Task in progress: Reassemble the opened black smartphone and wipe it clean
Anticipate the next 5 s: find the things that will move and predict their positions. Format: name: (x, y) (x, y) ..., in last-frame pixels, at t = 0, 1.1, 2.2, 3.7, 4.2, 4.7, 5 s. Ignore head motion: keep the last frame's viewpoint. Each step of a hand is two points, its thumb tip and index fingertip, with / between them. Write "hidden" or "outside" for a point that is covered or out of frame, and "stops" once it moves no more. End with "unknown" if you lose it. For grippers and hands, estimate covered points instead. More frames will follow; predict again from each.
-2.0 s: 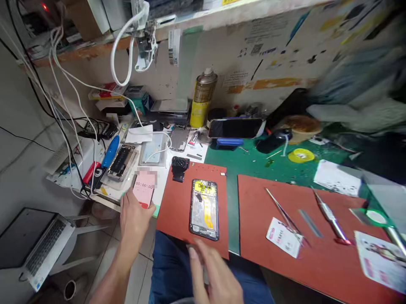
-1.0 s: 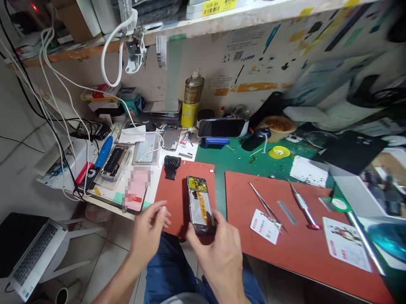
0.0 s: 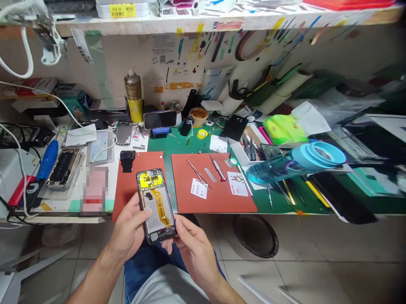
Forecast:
opened black smartphone: (156, 205) (154, 207) (156, 203) (157, 203) (156, 206) (155, 213) (158, 210)
left hand: (153, 207)/(155, 191) (153, 207)/(152, 194) (153, 209)/(155, 213) (153, 207)/(153, 214) (154, 207)/(157, 200) (153, 210)/(156, 193) (155, 211)/(157, 192)
right hand: (176, 219)/(160, 220) (178, 223)/(174, 213) (157, 205)/(152, 209) (157, 202)/(154, 211) (163, 208)/(152, 210) (165, 212)/(155, 210) (161, 206)/(155, 206)

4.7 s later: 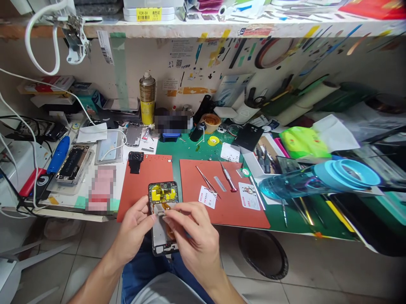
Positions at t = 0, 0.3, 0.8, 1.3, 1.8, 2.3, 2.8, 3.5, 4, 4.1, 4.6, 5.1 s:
opened black smartphone: (164, 217) (166, 214) (165, 207) (167, 206) (167, 208) (167, 209) (168, 210) (167, 214) (169, 220) stops
left hand: (161, 213)/(164, 195) (163, 214)/(165, 195) (162, 209)/(165, 208) (162, 208)/(159, 217) (162, 205)/(162, 213) (162, 207)/(161, 218) (162, 206)/(161, 217) (166, 203)/(168, 205) (172, 213)/(170, 199) (171, 211)/(171, 198) (167, 207)/(169, 198) (164, 208)/(168, 200)
right hand: (173, 217)/(163, 214) (169, 210)/(162, 210) (167, 205)/(161, 209) (170, 206)/(164, 207) (171, 206)/(168, 206) (169, 204)/(168, 209) (170, 205)/(169, 208) (170, 205)/(169, 209) (177, 210)/(177, 209) (177, 211)/(178, 208) (174, 212)/(179, 206) (174, 213)/(180, 206)

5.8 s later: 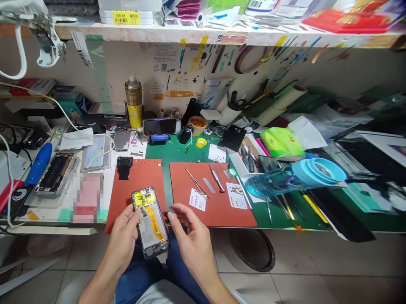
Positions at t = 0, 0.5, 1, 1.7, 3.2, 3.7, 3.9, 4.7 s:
opened black smartphone: (150, 222) (151, 209) (149, 209) (144, 200) (144, 197) (146, 198) (150, 204) (124, 234)
left hand: (145, 207)/(148, 200) (145, 198)/(144, 197) (140, 198)/(142, 197) (134, 196)/(143, 185) (147, 208)/(146, 187) (146, 205)/(146, 183) (150, 213)/(148, 192) (157, 244)/(148, 222)
right hand: (170, 213)/(169, 210) (154, 176)/(153, 179) unknown

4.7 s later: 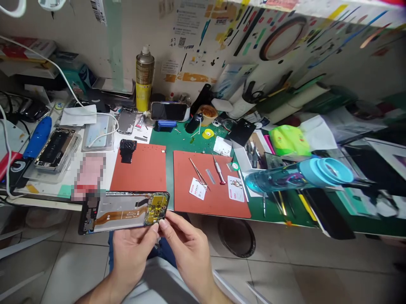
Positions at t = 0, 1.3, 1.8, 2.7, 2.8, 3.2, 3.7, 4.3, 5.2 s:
opened black smartphone: (124, 212) (127, 212) (127, 210) (127, 200) (127, 200) (128, 200) (129, 200) (148, 227) (155, 229)
left hand: (157, 223)/(148, 203) (164, 222)/(154, 202) (161, 220)/(152, 202) (158, 214)/(139, 193) (158, 214)/(140, 193) (160, 213)/(139, 191) (159, 215)/(142, 190) (129, 201)/(150, 199) (147, 213)/(153, 198)
right hand: (161, 221)/(156, 211) (163, 221)/(159, 212) (162, 219)/(158, 209) (163, 214)/(156, 211) (163, 213)/(155, 213) (165, 214)/(157, 211) (161, 216)/(157, 212) (182, 215)/(177, 208) (167, 216)/(161, 213)

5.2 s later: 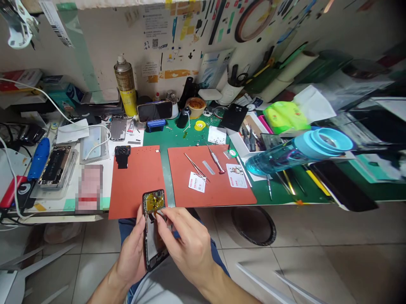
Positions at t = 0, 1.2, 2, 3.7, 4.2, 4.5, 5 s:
opened black smartphone: (155, 230) (155, 234) (153, 234) hidden hidden hidden (149, 210)
small piece of yellow tape: hidden (160, 207) (162, 208) (146, 24) (143, 14) outside outside
left hand: (144, 215)/(152, 200) (145, 217)/(155, 204) (143, 214)/(159, 207) unknown
right hand: (163, 216)/(157, 214) (163, 197)/(158, 205) (168, 203)/(169, 212) outside/(152, 14) outside (196, 27)/(200, 41) (163, 216)/(153, 231)

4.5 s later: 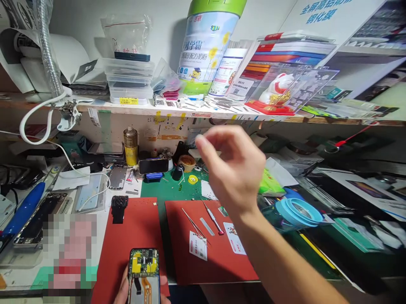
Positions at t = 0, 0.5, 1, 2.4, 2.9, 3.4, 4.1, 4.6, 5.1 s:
opened black smartphone: hidden (151, 293) (154, 293) hidden hidden (144, 252) (147, 259) (146, 256) (147, 254)
black phone battery: hidden hidden hidden hidden hidden hidden (208, 295) (155, 280) (152, 276)
right hand: (197, 143)/(200, 150) outside outside (263, 246)/(256, 252) unknown

